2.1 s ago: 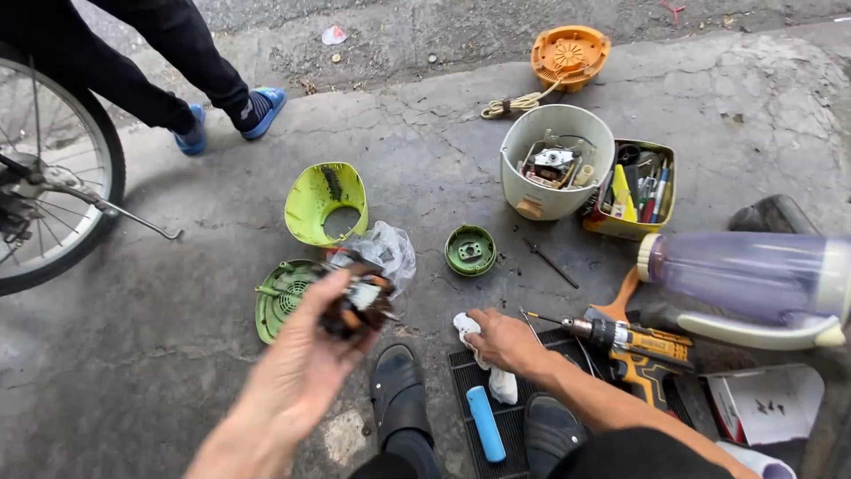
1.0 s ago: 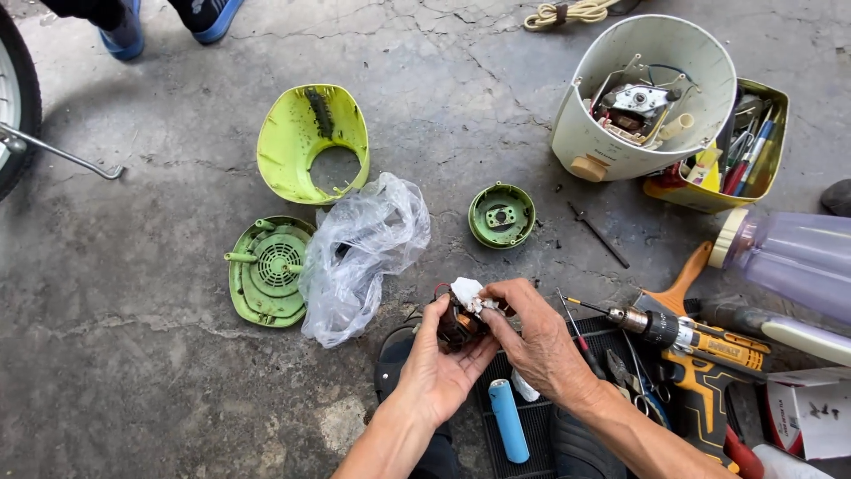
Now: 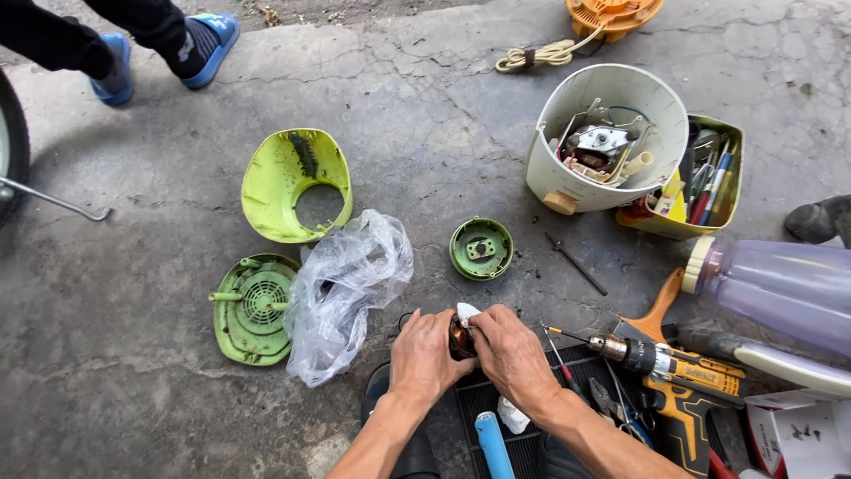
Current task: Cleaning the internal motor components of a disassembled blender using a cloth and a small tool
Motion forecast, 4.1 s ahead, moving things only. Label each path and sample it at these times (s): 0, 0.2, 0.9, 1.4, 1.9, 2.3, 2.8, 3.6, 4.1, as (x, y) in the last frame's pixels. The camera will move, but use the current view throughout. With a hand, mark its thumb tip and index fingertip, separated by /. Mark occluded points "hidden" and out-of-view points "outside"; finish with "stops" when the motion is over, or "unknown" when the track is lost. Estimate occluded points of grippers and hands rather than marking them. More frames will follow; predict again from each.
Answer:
small stained white cloth scrap: (467, 313) (462, 316) (463, 307) (468, 311) (480, 332) (486, 326) (482, 323) (483, 330) (484, 333)
right hand: (477, 334)/(471, 325) (479, 344)/(471, 329) (472, 321)/(473, 314) (473, 331)/(467, 318) (485, 353)/(478, 339) (493, 335)/(484, 328) stops

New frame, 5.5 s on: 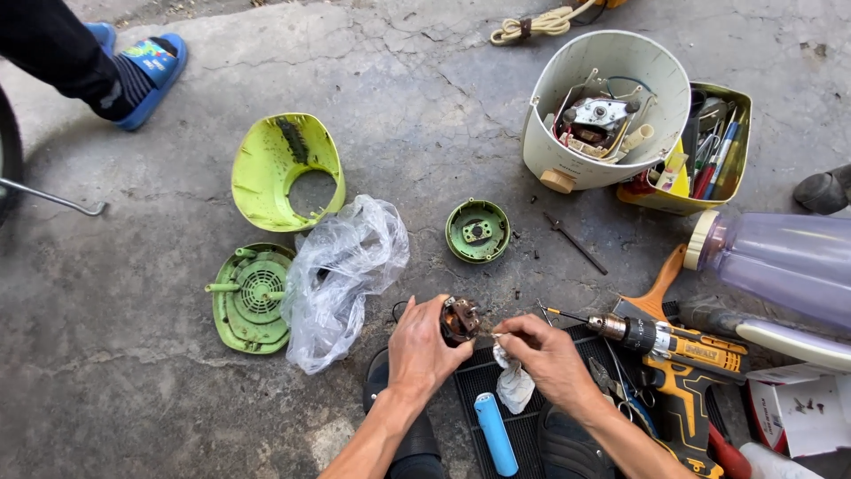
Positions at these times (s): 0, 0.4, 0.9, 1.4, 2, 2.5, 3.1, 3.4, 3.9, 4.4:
small dark blender motor: (459, 321) (457, 335) (449, 338) (460, 350) (464, 346) (439, 322) (451, 324) (451, 323) (450, 327) (452, 332)
small stained white cloth scrap: (501, 350) (501, 335) (455, 337) (463, 341) (462, 330) (478, 355) (505, 334) (497, 314) (481, 307) (481, 307)
left hand: (464, 342)/(451, 300) (477, 362)/(451, 311) (476, 365)/(448, 312) (479, 374)/(454, 326) (484, 369)/(458, 326) (465, 349)/(428, 300) (472, 354)/(438, 298) (470, 356)/(438, 299) (469, 358)/(439, 298) (474, 363)/(446, 303)
right hand: (502, 342)/(493, 337) (514, 318)/(504, 309) (479, 343)/(475, 326) (486, 342)/(477, 329) (488, 344)/(484, 336) (493, 358)/(493, 359) (520, 333)/(518, 329) (522, 349)/(519, 321) (523, 376)/(521, 328) (529, 385)/(517, 330)

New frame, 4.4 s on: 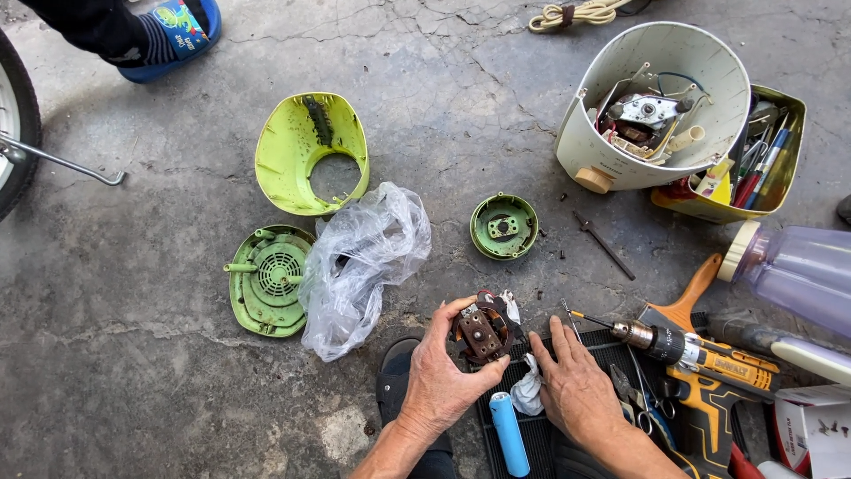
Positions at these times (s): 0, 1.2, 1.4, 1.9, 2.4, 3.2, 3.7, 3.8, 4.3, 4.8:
small dark blender motor: (480, 331) (457, 322) (456, 324) (457, 333) (486, 367) outside outside outside (410, 447) (434, 432)
crumpled white cloth wad: (528, 391) (528, 391) (528, 391) (528, 391) (528, 391) (528, 391) (528, 391) (528, 391) (528, 391) (538, 374)
left hand: (501, 365)/(475, 302) (466, 327)/(453, 319) (453, 319)/(459, 323) (439, 320)/(466, 327) (481, 356)/(496, 324) outside (481, 478)/(552, 474) outside/(544, 461) (367, 466)/(401, 406) (387, 437)/(436, 405)
right hand: (546, 390)/(537, 334) (568, 333)/(567, 328) (569, 330)/(565, 322) (604, 281)/(594, 269) outside unknown

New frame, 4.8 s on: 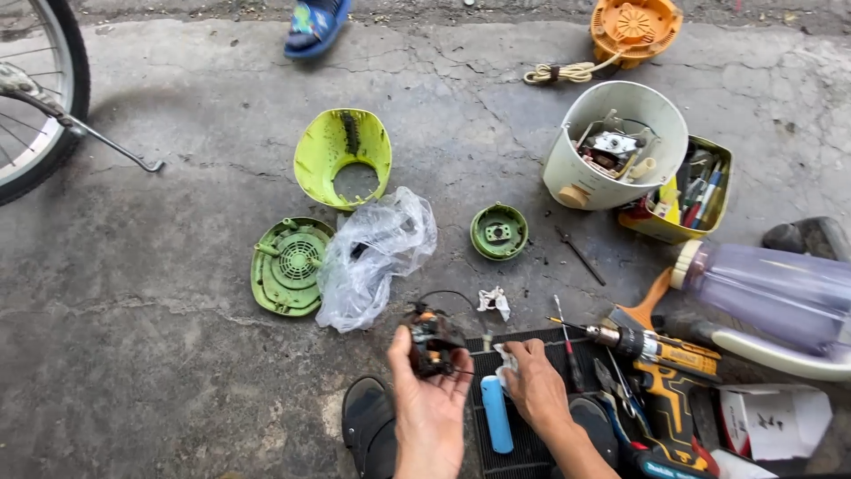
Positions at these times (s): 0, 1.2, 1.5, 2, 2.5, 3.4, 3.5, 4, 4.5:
small dark blender motor: (433, 343) (500, 367) (499, 369) (492, 357) (488, 368) (495, 371) (505, 374) (445, 353) (472, 359)
crumpled white cloth wad: (507, 366) (530, 378) (528, 378) (500, 380) (512, 392) (533, 369) (545, 359) (553, 368) (511, 398)
small flat brownish scraping strip: hidden (549, 348) (547, 347) (547, 357) (546, 369) hidden hidden hidden (516, 389)
left hand: (400, 338)/(434, 331) (507, 386)/(503, 369) (503, 384)/(505, 367) (469, 369)/(498, 350) (443, 366)/(481, 352) (499, 389)/(510, 378) (513, 396)/(520, 381) (444, 370)/(452, 350) (477, 377)/(470, 355)
right hand: (507, 374)/(506, 348) (555, 369)/(547, 356) (555, 367)/(546, 353) (535, 396)/(533, 378) (549, 405)/(547, 384) (562, 387)/(565, 375) (570, 374)/(574, 365) (587, 389)/(577, 385) (525, 409)/(522, 397)

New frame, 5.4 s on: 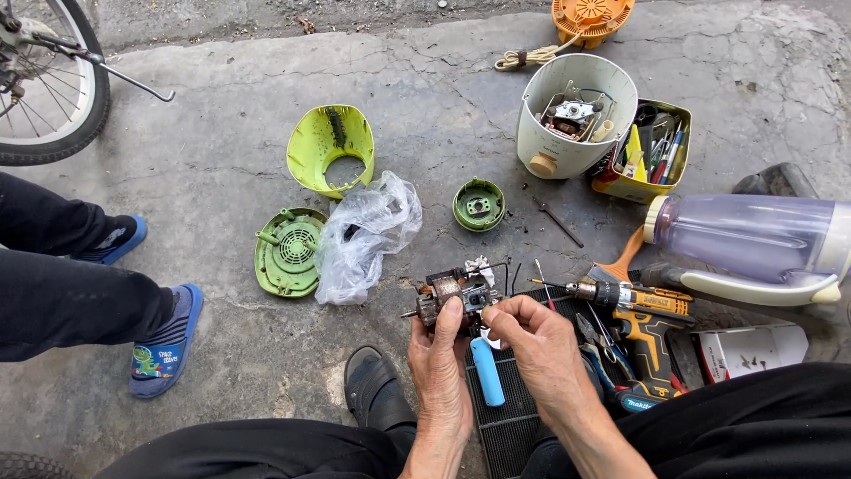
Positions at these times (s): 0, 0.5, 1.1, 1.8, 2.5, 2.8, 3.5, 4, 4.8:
small dark blender motor: (453, 301) (456, 298) (477, 302) (480, 301) (486, 307) (484, 307) (481, 304) (484, 299) (496, 308)
small flat brownish scraping strip: (484, 313) (487, 310) (514, 308) hidden hidden hidden (520, 303) hidden hidden
left hand: (452, 310)/(452, 300) (452, 308)/(458, 304) (483, 310)/(477, 307) (479, 310)/(477, 300) (476, 308)/(491, 308) (477, 309)/(485, 308) (491, 314)/(478, 305) (493, 321)/(477, 295) (522, 336)/(478, 293)
right hand: (490, 315)/(485, 323) (492, 313)/(486, 322) (520, 314)/(510, 320) (520, 315)/(510, 320) (561, 303)/(551, 287) (558, 304)/(553, 282) (530, 314)/(519, 301) (527, 322)/(523, 290) (544, 316)/(532, 283)

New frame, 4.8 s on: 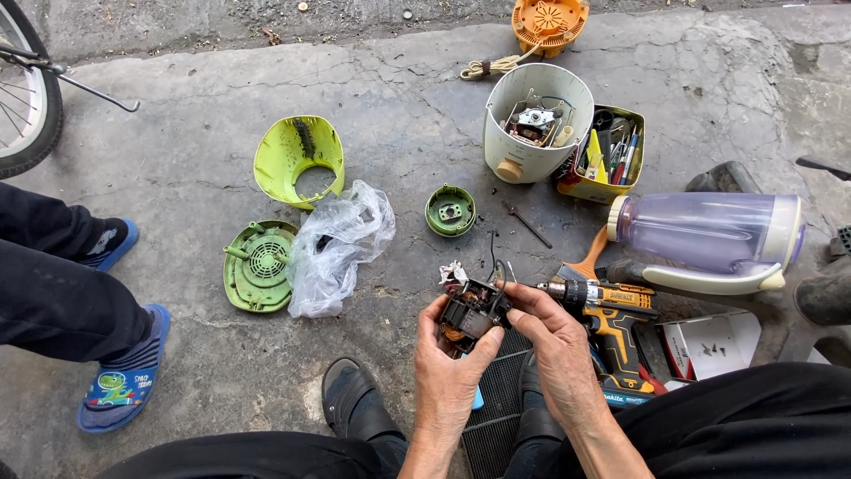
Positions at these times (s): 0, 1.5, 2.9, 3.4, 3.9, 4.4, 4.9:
small dark blender motor: (471, 313) (477, 332) (472, 337) (474, 336) (476, 337) (472, 327) (472, 325)
left hand: (496, 339)/(453, 298) (468, 321)/(476, 311) (460, 319)/(470, 317) (464, 320)/(466, 318) (466, 319)/(470, 319) (471, 323)/(466, 311) (471, 320)/(463, 308)
right hand: (516, 318)/(504, 287) (722, 254)/(732, 260) (492, 315)/(487, 323) (495, 313)/(491, 322) (499, 314)/(497, 322) stops

